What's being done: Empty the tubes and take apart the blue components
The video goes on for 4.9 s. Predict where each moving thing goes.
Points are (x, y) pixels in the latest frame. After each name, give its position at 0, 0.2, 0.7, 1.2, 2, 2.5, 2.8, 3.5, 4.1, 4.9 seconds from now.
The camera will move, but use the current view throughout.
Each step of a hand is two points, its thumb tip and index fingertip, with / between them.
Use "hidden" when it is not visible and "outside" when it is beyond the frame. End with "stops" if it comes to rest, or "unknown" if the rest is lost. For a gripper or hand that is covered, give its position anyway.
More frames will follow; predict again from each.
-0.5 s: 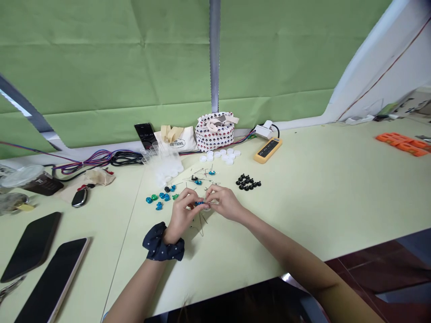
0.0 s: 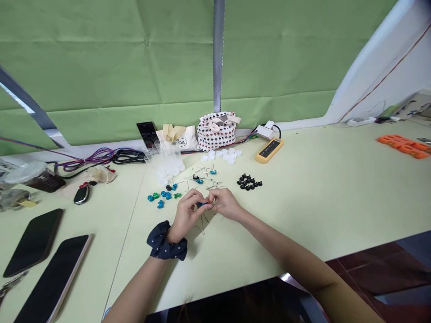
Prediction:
blue component with metal pins: (201, 205) (199, 204) (200, 205) (198, 204) (199, 202) (199, 203) (200, 204) (192, 194) (198, 198) (174, 186)
left hand: (210, 205)/(208, 205) (209, 204)/(207, 204) (211, 206)/(209, 207) (209, 204)/(207, 205) (208, 202)/(205, 204) (210, 203)/(206, 206) (210, 204)/(207, 207) (197, 192)/(195, 196) (203, 197)/(203, 200) (176, 198)/(184, 194)
right hand: (206, 207)/(213, 206) (206, 206)/(208, 206) (210, 205)/(206, 206) (207, 206)/(204, 206) (207, 202)/(207, 206) (207, 205)/(204, 207) (206, 206)/(208, 207) (209, 200)/(209, 201) (208, 193)/(210, 195) (223, 184)/(222, 187)

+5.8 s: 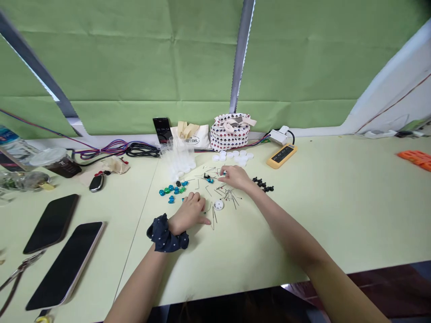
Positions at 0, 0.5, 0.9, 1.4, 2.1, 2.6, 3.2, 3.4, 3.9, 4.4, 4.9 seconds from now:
blue component with metal pins: (210, 180) (210, 180) (212, 192) (216, 198) (218, 202) (217, 198) (216, 198) (218, 199) (213, 201) stops
left hand: (211, 222)/(203, 212) (208, 193)/(210, 189) (211, 191)/(214, 189) (216, 197)/(217, 193) (217, 203)/(219, 201) (215, 200)/(216, 199) (216, 198)/(213, 201) (220, 201)/(217, 202) stops
right hand: (220, 180)/(223, 177) (211, 185)/(211, 183) (220, 191)/(215, 192) (219, 199)/(217, 201) (222, 205)/(222, 208) (220, 200)/(219, 204) (224, 200)/(223, 204) (223, 199)/(224, 203) (222, 200)/(218, 202) (221, 199)/(223, 202) (223, 201)/(220, 205)

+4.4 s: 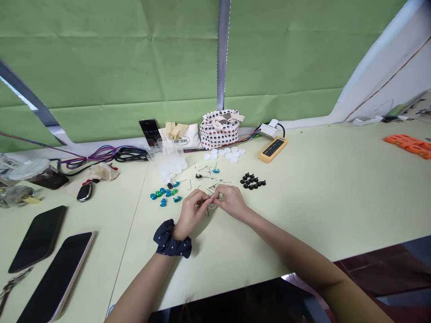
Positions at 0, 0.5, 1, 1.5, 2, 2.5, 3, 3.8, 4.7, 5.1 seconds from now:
blue component with metal pins: (205, 201) (203, 202) (204, 202) (204, 201) (198, 197) (187, 194) (178, 185) hidden hidden hidden
black component with metal pins: (199, 176) (199, 176) (199, 176) (199, 176) (199, 176) (199, 176) (199, 176) (198, 176) (197, 189) (199, 189)
left hand: (212, 200)/(210, 203) (210, 200)/(210, 202) (210, 201)/(211, 204) (210, 199)/(208, 202) (205, 196)/(203, 198) (190, 195)/(193, 194) (180, 194)/(184, 190) (188, 192)/(190, 189) (198, 193)/(201, 188) (199, 193)/(201, 190)
right hand: (213, 198)/(215, 202) (215, 200)/(212, 204) (214, 201)/(209, 205) (212, 202)/(214, 202) (217, 189)/(215, 191) (219, 185)/(221, 185) (212, 186)/(215, 179) (201, 180)/(201, 176) (211, 185)/(203, 188) (210, 190)/(204, 190)

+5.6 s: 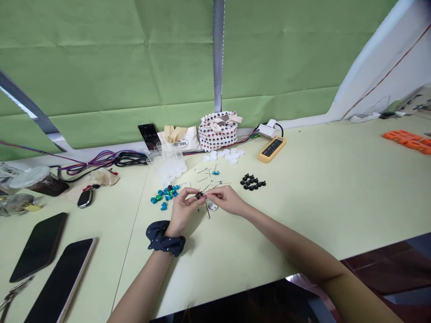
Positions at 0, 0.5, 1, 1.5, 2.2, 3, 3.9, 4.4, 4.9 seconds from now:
black component with metal pins: (199, 195) (201, 196) (203, 199) (203, 199) (204, 202) (208, 205) (207, 205) (208, 203) (204, 198)
left hand: (205, 201)/(198, 193) (206, 202)/(201, 195) (207, 205)/(204, 199) (207, 204)/(204, 197) (210, 205)/(208, 201) (213, 207)/(212, 205) (212, 207)/(212, 205) (212, 208)/(209, 201) (208, 203)/(201, 191)
right hand: (208, 197)/(203, 198) (210, 197)/(205, 198) (212, 197)/(208, 202) (211, 198)/(207, 200) (212, 196)/(209, 199) (213, 198)/(212, 202) stops

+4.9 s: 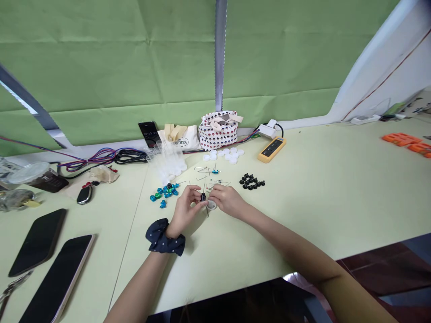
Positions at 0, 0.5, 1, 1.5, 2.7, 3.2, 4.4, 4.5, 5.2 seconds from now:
black component with metal pins: (203, 196) (194, 192) (191, 193) (172, 194) (175, 190) stops
blue component with metal pins: (215, 171) (215, 171) (215, 171) hidden (200, 197) (200, 196) (205, 197) stops
left hand: (207, 201)/(200, 190) (199, 193)/(201, 189) (194, 196)/(198, 189) (180, 194)/(180, 191) (198, 192)/(206, 192) (199, 194)/(203, 192) (206, 200)/(208, 196) stops
right hand: (211, 198)/(212, 201) (213, 201)/(211, 201) (217, 187)/(214, 185) (215, 174)/(215, 173) (207, 196)/(208, 197) (205, 196)/(208, 198) (207, 200)/(210, 205) (207, 201)/(211, 206) (209, 203)/(211, 208)

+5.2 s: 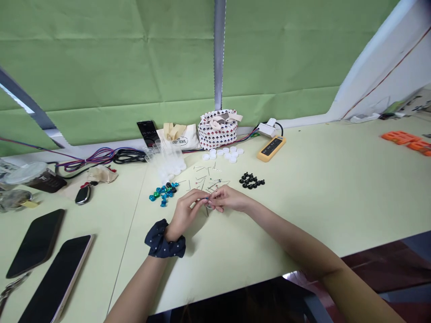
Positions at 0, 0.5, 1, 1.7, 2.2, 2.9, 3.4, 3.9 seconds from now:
right hand: (209, 203)/(211, 208) (209, 204)/(206, 206) (206, 200)/(204, 201) (210, 200)/(212, 202) (211, 200)/(210, 201) stops

